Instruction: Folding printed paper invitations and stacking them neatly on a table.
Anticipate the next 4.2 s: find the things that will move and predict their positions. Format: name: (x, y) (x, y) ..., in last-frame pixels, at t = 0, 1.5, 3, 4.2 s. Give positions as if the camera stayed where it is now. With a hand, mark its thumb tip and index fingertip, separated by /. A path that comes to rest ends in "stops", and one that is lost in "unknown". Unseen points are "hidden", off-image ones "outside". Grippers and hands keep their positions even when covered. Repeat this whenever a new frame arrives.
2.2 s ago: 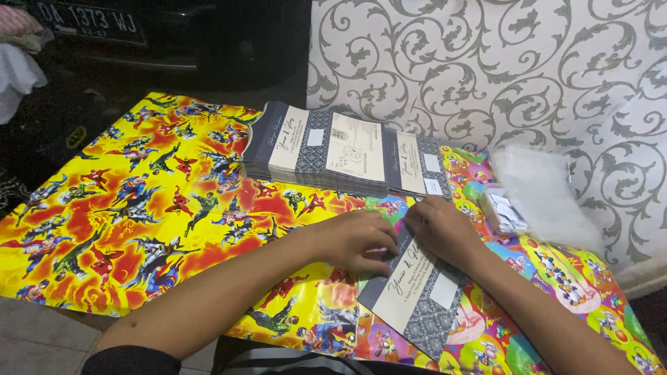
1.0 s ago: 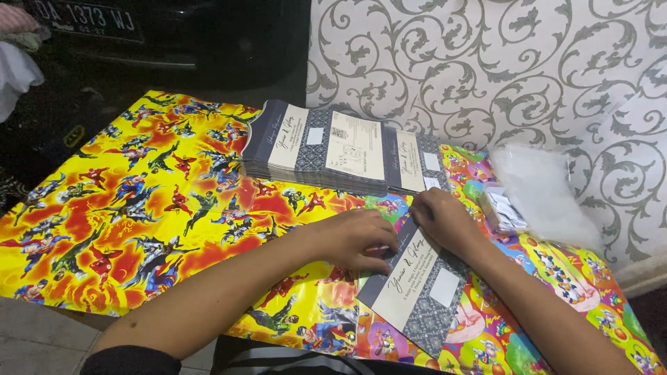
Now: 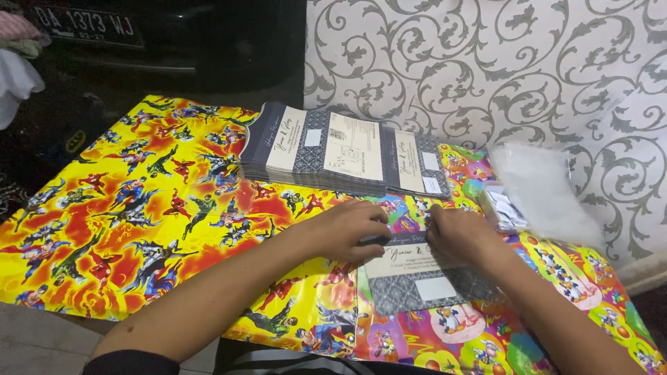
folded navy and cream invitation: (425, 272) (427, 267) (424, 267) (404, 255)
left hand: (382, 250)/(391, 237) (389, 250)/(382, 239) (391, 252)/(377, 232) (383, 235)/(366, 231)
right hand: (427, 233)/(436, 227) (401, 229)/(406, 228) (409, 234)/(412, 227) (425, 232)/(420, 230)

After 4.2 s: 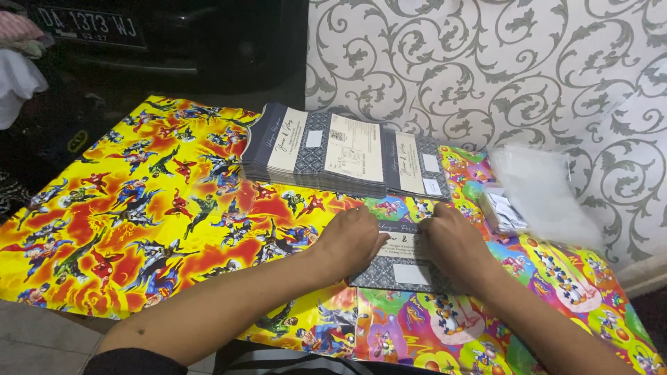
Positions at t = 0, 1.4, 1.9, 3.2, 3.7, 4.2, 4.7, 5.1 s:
left hand: (384, 236)/(366, 232) (366, 224)/(358, 206) (366, 223)/(364, 206) (377, 275)/(378, 215) (375, 276)/(378, 214) (355, 275)/(370, 212) (327, 271)/(357, 212) (327, 271)/(356, 212)
right hand: (425, 233)/(421, 231) (451, 244)/(454, 236) (458, 251)/(462, 234) (381, 279)/(377, 219) (425, 289)/(408, 218) (458, 297)/(424, 223) (456, 292)/(430, 225) (458, 294)/(434, 227)

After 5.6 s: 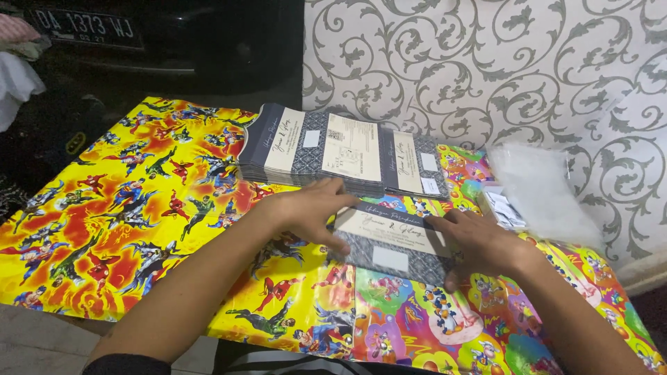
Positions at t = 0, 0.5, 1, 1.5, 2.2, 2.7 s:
folded navy and cream invitation: (393, 242) (351, 229) (336, 225) stops
clear plastic sleeve: hidden hidden hidden (539, 191) (406, 179) (374, 222)
left hand: (348, 256)/(352, 206) (385, 257)/(376, 221) (370, 239)/(363, 218) (372, 231)/(366, 212) (354, 176)/(369, 193) (369, 208)/(372, 198)
right hand: (449, 287)/(428, 223) (399, 266)/(392, 219) (527, 151)/(524, 145) (534, 187)/(534, 189) (415, 218)/(410, 209) (387, 260)/(376, 233)

